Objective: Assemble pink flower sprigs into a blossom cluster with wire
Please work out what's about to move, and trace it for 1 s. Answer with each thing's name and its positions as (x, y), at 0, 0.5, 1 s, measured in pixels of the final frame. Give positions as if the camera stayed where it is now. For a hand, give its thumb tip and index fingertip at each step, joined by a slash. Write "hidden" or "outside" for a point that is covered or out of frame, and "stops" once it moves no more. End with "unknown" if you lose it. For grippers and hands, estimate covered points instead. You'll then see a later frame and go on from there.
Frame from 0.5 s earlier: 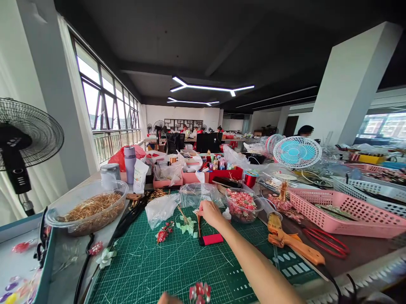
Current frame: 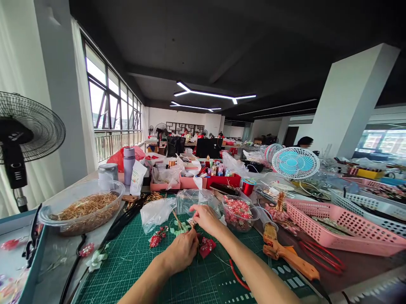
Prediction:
pink flower sprig: (207, 247) (207, 252) (208, 259)
right hand: (190, 214)/(191, 211) (202, 195)/(199, 182) (201, 261)/(184, 236)

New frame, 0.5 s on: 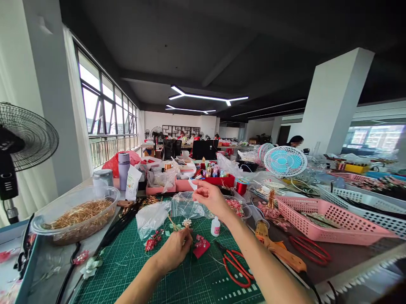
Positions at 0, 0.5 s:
right hand: (195, 197)/(191, 184) (193, 260)/(176, 236)

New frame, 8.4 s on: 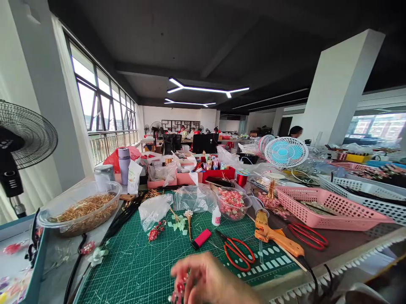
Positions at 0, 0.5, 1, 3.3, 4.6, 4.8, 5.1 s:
pink flower sprig: (180, 289) hidden hidden (126, 241) (199, 300) (200, 303) outside
right hand: (178, 275)/(174, 270) (186, 230)/(186, 233) (176, 244)/(174, 240) unknown

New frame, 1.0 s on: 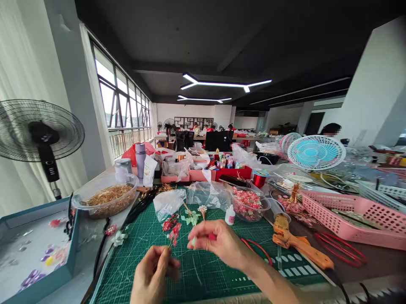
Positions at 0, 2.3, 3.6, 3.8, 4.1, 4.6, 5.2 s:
pink flower sprig: hidden (145, 228) (213, 293) (214, 296) (216, 301) (209, 277) (199, 260)
pale green leaf on wire: (193, 242) hidden hidden hidden hidden (198, 281) (190, 273)

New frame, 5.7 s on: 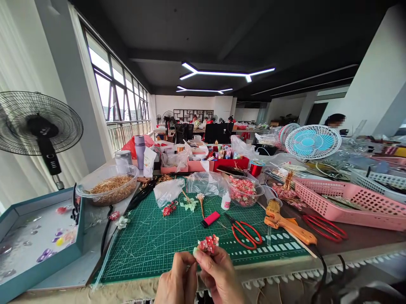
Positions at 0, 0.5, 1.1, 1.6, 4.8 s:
pink flower sprig: (208, 245) (199, 245) (198, 247) (197, 249) hidden
pale green leaf on wire: (195, 252) (191, 251) (185, 250) (185, 250) hidden
left hand: (192, 261)/(192, 266) (187, 261)/(185, 269) (188, 259)/(181, 268) (182, 257)/(178, 268) unknown

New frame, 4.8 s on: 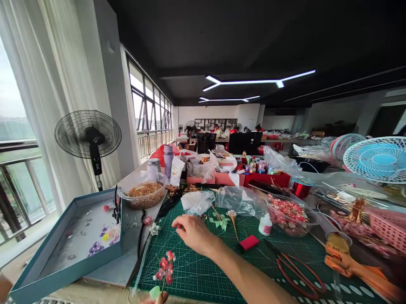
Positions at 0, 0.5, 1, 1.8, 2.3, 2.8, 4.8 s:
pink flower sprig: hidden hidden hidden (209, 229) (200, 234) (205, 234) (263, 284)
small pink blossom cluster: (147, 220) (146, 220) (163, 224) outside outside outside outside
pale green leaf on wire: hidden hidden hidden (204, 242) (193, 249) (200, 252) (247, 283)
right hand: (181, 225)/(176, 227) (144, 222)/(149, 217) (166, 223)/(167, 224) (225, 268)/(235, 285) unknown

